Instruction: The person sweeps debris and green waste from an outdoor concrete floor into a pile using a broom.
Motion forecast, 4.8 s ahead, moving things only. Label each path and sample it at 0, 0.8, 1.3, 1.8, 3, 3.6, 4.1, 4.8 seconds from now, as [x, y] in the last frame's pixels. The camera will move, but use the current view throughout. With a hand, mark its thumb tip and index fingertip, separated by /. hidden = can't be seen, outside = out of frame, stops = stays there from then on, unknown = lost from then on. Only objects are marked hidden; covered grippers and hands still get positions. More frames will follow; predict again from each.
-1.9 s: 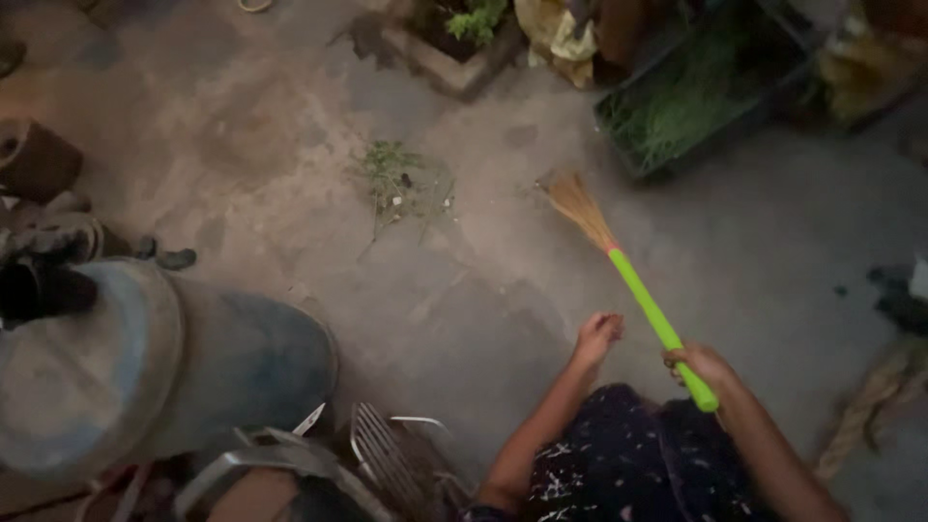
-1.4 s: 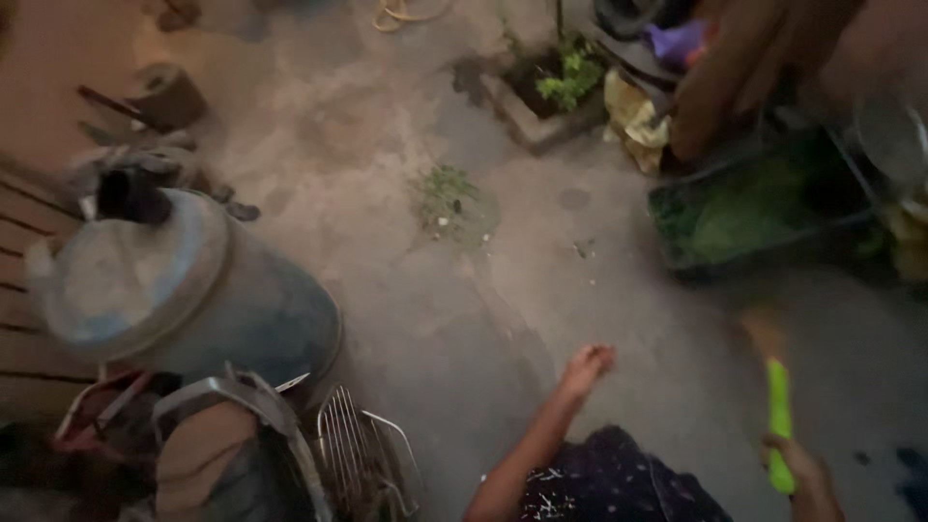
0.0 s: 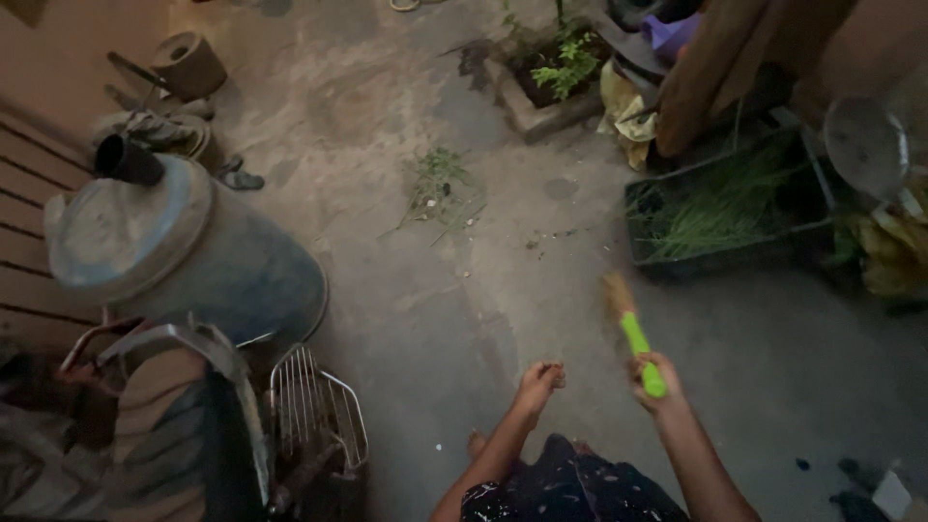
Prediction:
grass broom with green handle: [632, 329] [761, 385] [796, 403] [883, 432] [771, 395] [746, 414] [612, 314] [589, 320]
left hand: [559, 365]/[564, 364] [584, 363]/[587, 365] [615, 367]/[618, 368] [601, 379]/[602, 382] [631, 391]/[633, 395] [580, 383]/[584, 385] [535, 379]/[540, 380] [502, 384]/[507, 384]
right hand: [641, 349]/[634, 348] [712, 433]/[723, 437] [755, 468]/[776, 470] [796, 445]/[813, 456] [739, 467]/[756, 469] [700, 477]/[718, 487] [608, 370]/[610, 378] [576, 344]/[576, 346]

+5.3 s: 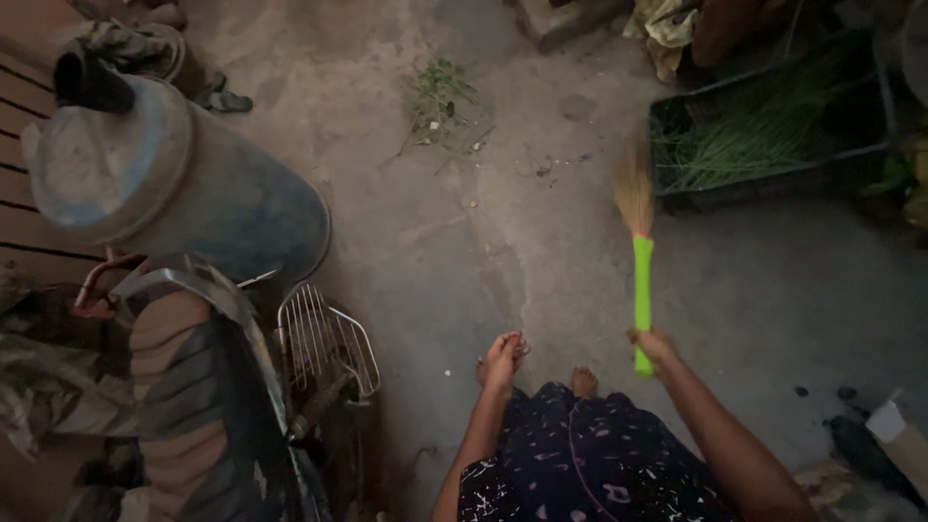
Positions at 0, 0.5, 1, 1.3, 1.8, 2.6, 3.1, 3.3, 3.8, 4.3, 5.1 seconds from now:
grass broom with green handle: [642, 257] [610, 254] [634, 265] [598, 269] [586, 227] [640, 262] [540, 267] [506, 299] [557, 240] [466, 282] [490, 232]
left hand: [518, 328]/[523, 328] [512, 331]/[517, 331] [524, 308]/[528, 307] [525, 310]/[529, 309] [523, 320]/[528, 320] [520, 326]/[524, 325] [522, 322]/[525, 320] [508, 326]/[512, 323] [472, 320]/[477, 318] [487, 285]/[494, 284] [428, 266]/[435, 264]
right hand: [623, 329]/[628, 332] [594, 272]/[596, 274] [620, 332]/[620, 341] [586, 301]/[587, 307] [586, 325]/[606, 316] [676, 328]/[694, 330] [596, 348]/[609, 341] [559, 342]/[575, 343] [551, 307]/[565, 321] [512, 329]/[524, 331] [506, 301]/[522, 300]

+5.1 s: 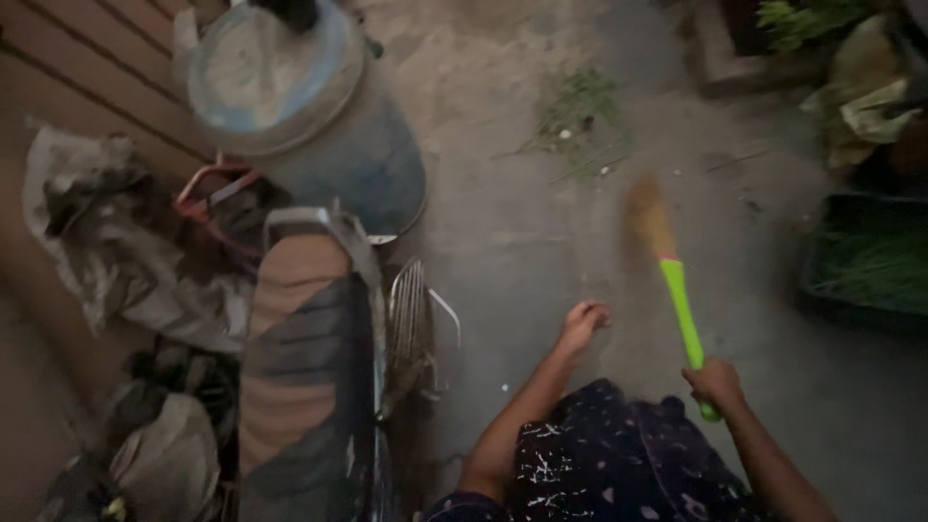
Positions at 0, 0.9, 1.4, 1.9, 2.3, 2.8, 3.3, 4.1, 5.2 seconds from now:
grass broom with green handle: [677, 287] [568, 259] [669, 218] [481, 194] [464, 194] [433, 198] [448, 201] [491, 187] [581, 158]
left hand: [604, 302]/[609, 301] [525, 281]/[530, 279] [574, 232]/[578, 230] [518, 223]/[533, 233] [468, 230]/[478, 233] [457, 208]/[465, 215] [486, 207]/[490, 214] [519, 194]/[520, 200] [547, 203]/[551, 201]
right hand: [675, 368]/[691, 372] [600, 307]/[614, 311] [630, 263]/[640, 270] [521, 238]/[527, 246] [475, 230]/[476, 239] [458, 241]/[461, 250] [470, 225]/[470, 230] [504, 215]/[509, 226] [579, 230]/[594, 221]

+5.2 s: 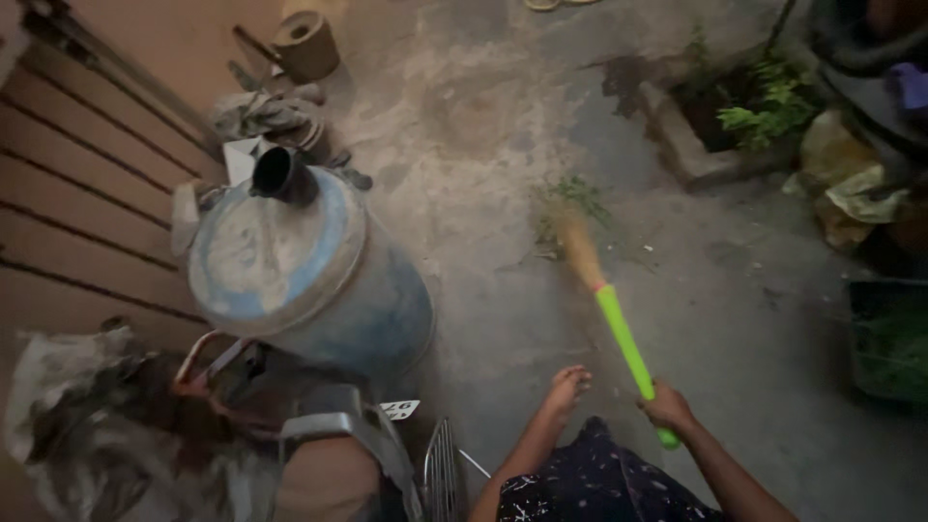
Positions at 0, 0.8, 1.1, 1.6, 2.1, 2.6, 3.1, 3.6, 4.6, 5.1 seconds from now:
grass broom with green handle: [613, 315] [673, 325] [736, 331] [619, 381] [737, 357] [585, 325] [564, 297] [609, 300] [472, 263] [501, 228]
left hand: [588, 368]/[590, 361] [562, 380]/[563, 375] [609, 374]/[610, 370] [601, 400]/[602, 394] [596, 409]/[594, 404] [578, 397]/[579, 393] [496, 379]/[494, 377] [487, 321]/[493, 319] [450, 303]/[454, 301] [457, 255]/[459, 254]
right hand: [631, 397]/[642, 382] [684, 394]/[687, 402] [701, 413]/[715, 424] [658, 444]/[673, 449] [704, 425]/[715, 436] [617, 402]/[629, 413] [573, 345]/[580, 352] [584, 331]/[587, 336] [490, 302]/[494, 309] [483, 257]/[486, 261]

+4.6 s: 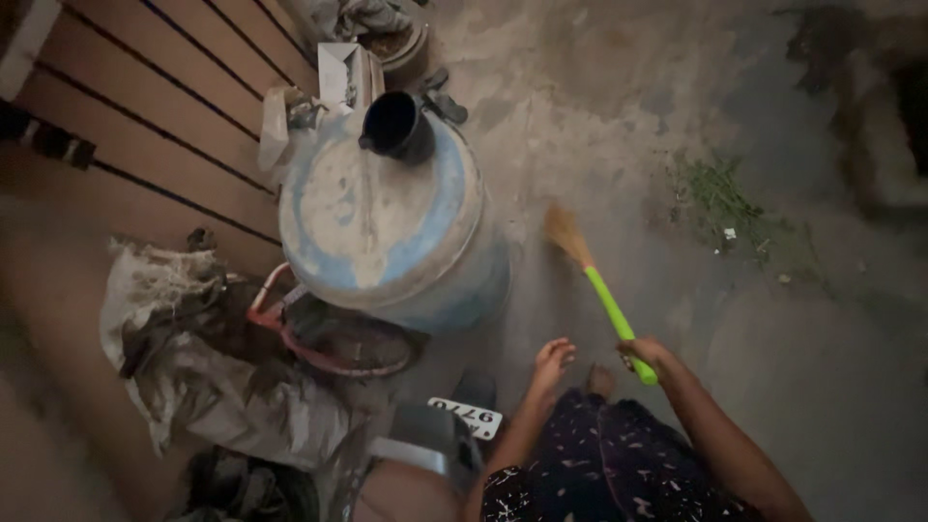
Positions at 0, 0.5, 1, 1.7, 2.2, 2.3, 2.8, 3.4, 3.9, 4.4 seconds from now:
grass broom with green handle: [599, 287] [653, 259] [565, 230] [547, 240] [558, 197] [570, 204] [636, 233] [649, 253] [656, 228] [677, 276]
left hand: [569, 339]/[571, 334] [590, 283]/[590, 279] [552, 253]/[551, 245] [483, 193]/[479, 162] [483, 197]/[483, 163] [486, 197]/[483, 163] [491, 196]/[482, 161] [500, 211]/[502, 180] stops
right hand: [612, 342]/[614, 350] [620, 290]/[623, 297] [583, 276]/[582, 283] [545, 276]/[545, 289] [561, 248]/[571, 262] [568, 250]/[575, 266] [583, 271]/[583, 274] [611, 290]/[608, 297] [602, 271]/[599, 277] [640, 297]/[635, 301]

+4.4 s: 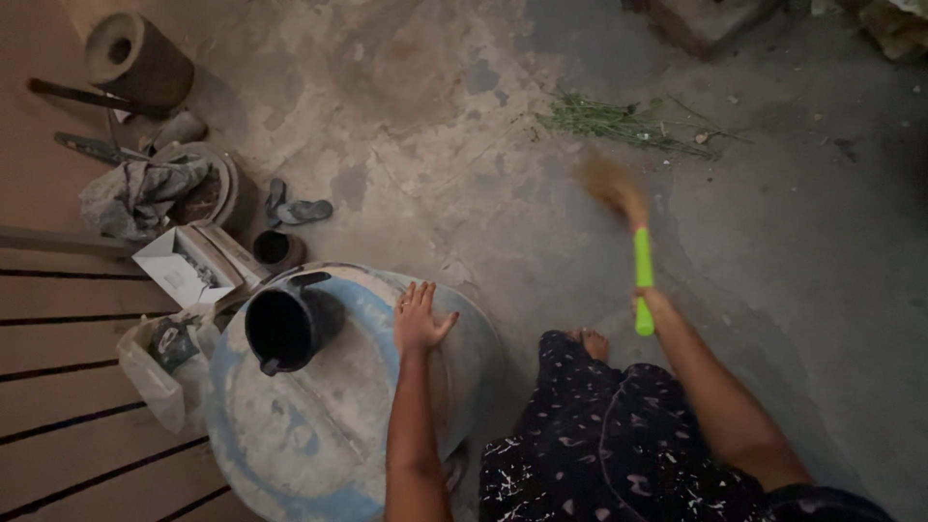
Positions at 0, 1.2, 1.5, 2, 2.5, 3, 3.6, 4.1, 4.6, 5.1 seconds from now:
grass broom with green handle: [642, 242] [699, 239] [714, 207] [541, 247] [563, 260] [677, 235] [554, 210] [590, 194] [707, 202] [579, 197]
right hand: [627, 284]/[626, 290] [725, 261]/[714, 272] [675, 252]/[678, 258] [580, 306]/[588, 308] [613, 327]/[621, 326] [636, 282]/[642, 284] [574, 280]/[585, 285] [595, 252]/[605, 258] [670, 247]/[673, 253] [604, 258]/[607, 266]

